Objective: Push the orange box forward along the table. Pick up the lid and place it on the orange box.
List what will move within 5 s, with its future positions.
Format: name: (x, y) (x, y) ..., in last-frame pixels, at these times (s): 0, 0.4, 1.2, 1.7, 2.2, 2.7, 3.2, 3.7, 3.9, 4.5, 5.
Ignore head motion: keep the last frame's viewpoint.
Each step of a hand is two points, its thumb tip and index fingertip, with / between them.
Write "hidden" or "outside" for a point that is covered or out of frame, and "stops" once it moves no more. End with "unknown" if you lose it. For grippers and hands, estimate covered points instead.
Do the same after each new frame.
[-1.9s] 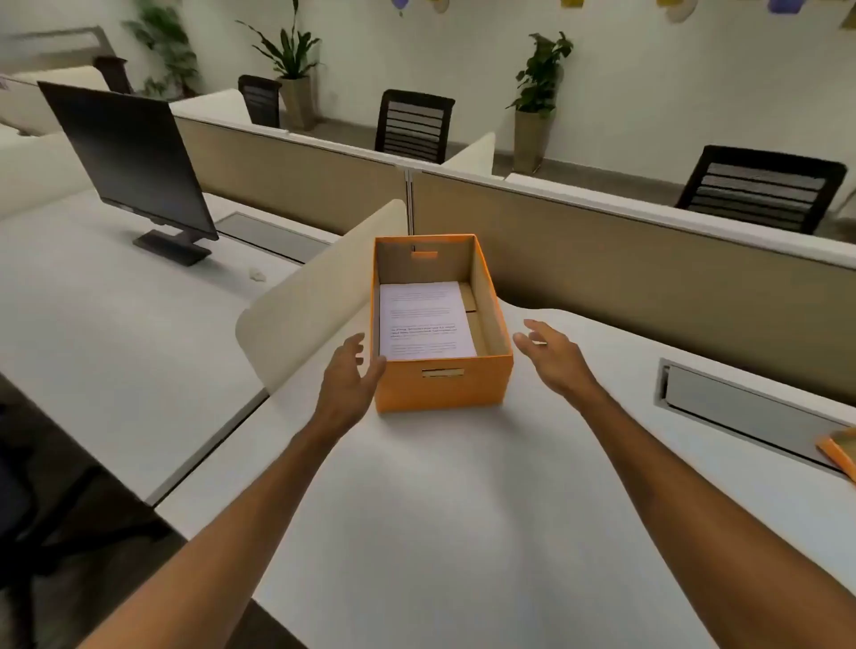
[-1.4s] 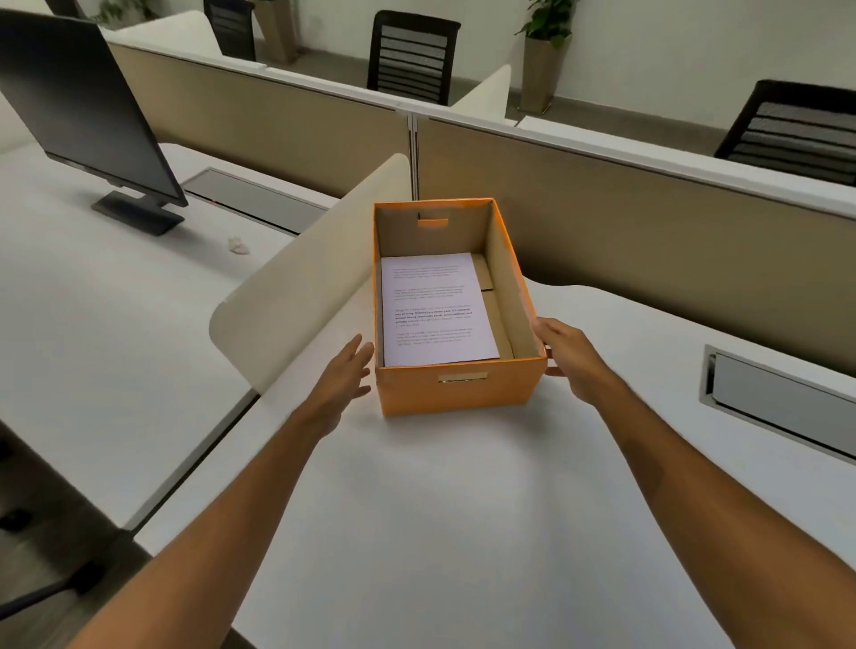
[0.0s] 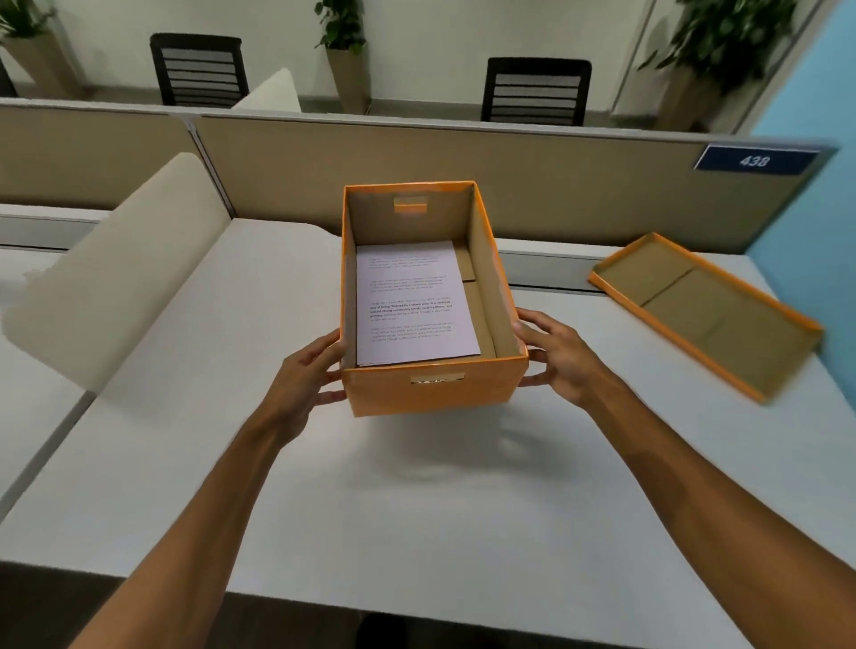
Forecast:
orange cardboard box: (428, 305) (523, 373) (527, 418) (526, 421) (487, 406) stops
orange box lid: (705, 314) (705, 314) (705, 314) (705, 314) (705, 314) (705, 314) (705, 314) (705, 314) (705, 314) (713, 301) (740, 288)
left hand: (347, 337)/(351, 326) (453, 418)/(454, 401) (459, 481)/(460, 458) (457, 497)/(454, 468) (567, 499)/(538, 440) (768, 455)/(734, 393) (799, 404)/(758, 363) (739, 368)/(703, 355) (723, 363)/(696, 363) (732, 343)/(725, 342) (768, 309)/(751, 309)
right hand: (511, 322)/(509, 308) (645, 413)/(632, 395) (660, 498)/(646, 474) (667, 512)/(653, 488) (727, 514)/(719, 490) (854, 469)/(843, 443) outside (819, 392)/(813, 386) (794, 383)/(792, 383) (802, 367)/(807, 369) (822, 381)/(839, 346)

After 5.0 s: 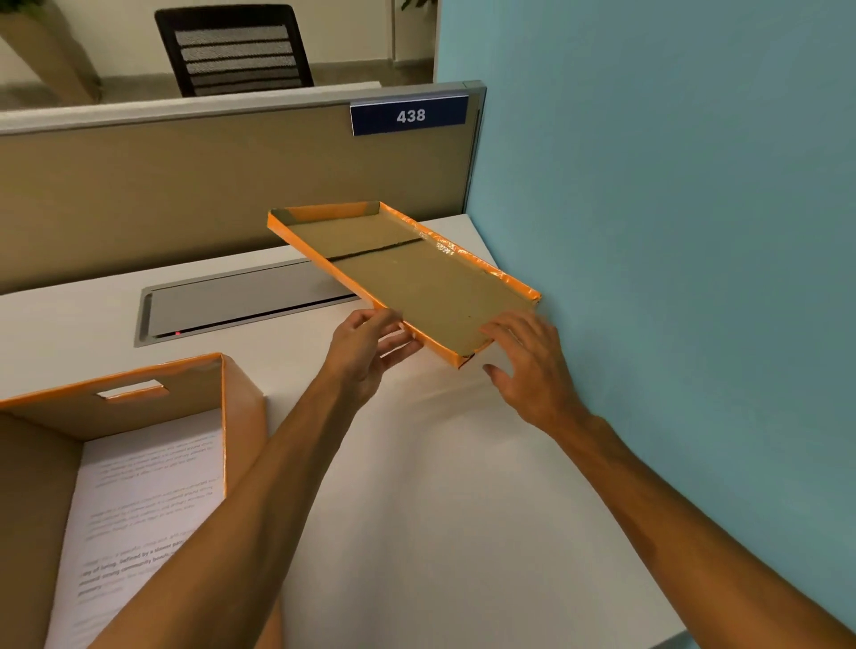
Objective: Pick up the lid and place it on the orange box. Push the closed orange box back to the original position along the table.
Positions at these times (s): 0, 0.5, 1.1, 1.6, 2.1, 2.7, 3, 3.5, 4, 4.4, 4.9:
orange box lid: (405, 278) (387, 274) (431, 306) (351, 335) (191, 453) (85, 557) (84, 568) (107, 564) (115, 559) (134, 542) (163, 542)
left hand: (401, 314)/(397, 312) (409, 304)/(397, 310) (396, 463)/(359, 444) (272, 527)/(242, 482) outside outside outside outside outside outside outside
right hand: (484, 372)/(487, 329) (475, 382)/(484, 350) (544, 443)/(565, 388) (517, 485)/(553, 425) outside outside outside outside outside (187, 602)/(234, 523) (175, 415)/(205, 363)

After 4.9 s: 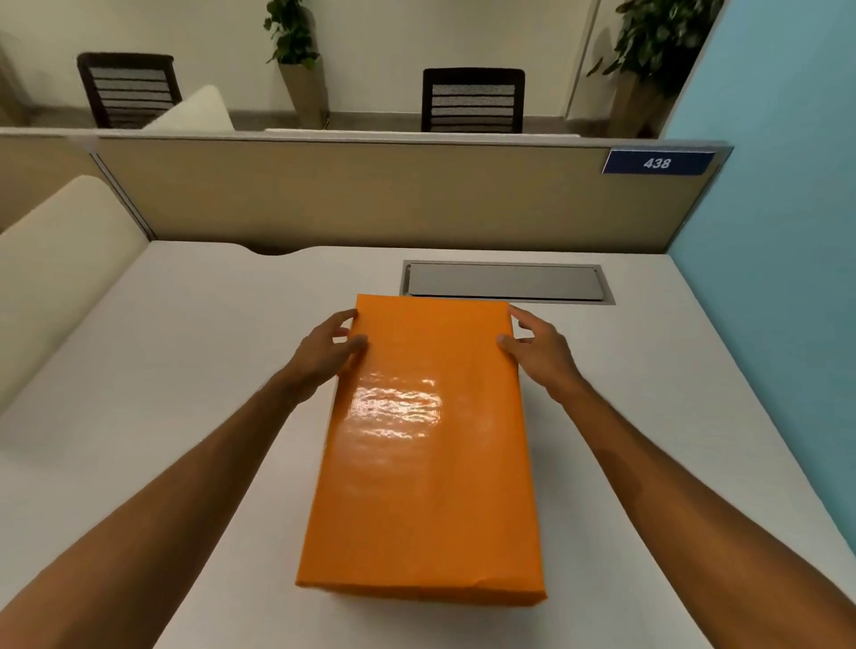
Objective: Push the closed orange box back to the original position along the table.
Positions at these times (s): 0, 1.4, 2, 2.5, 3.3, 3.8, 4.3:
orange cardboard box: (421, 598) (421, 598) (418, 596) (417, 607) (230, 505) (81, 410) (83, 354)
orange box lid: (428, 432) (431, 435) (427, 438) (423, 438) (243, 354) (121, 297) (114, 264)
left hand: (371, 331)/(356, 310) (360, 368)/(350, 344) (338, 441)/(339, 415) (343, 456)/(329, 417) (153, 376)/(150, 351) (36, 300)/(48, 292) (45, 267)/(53, 266)
right hand: (499, 335)/(512, 308) (507, 363)/(525, 341) (514, 437)/(523, 414) (502, 462)/(516, 417) (310, 368)/(343, 335) (169, 306)/(219, 287) (154, 269)/(198, 256)

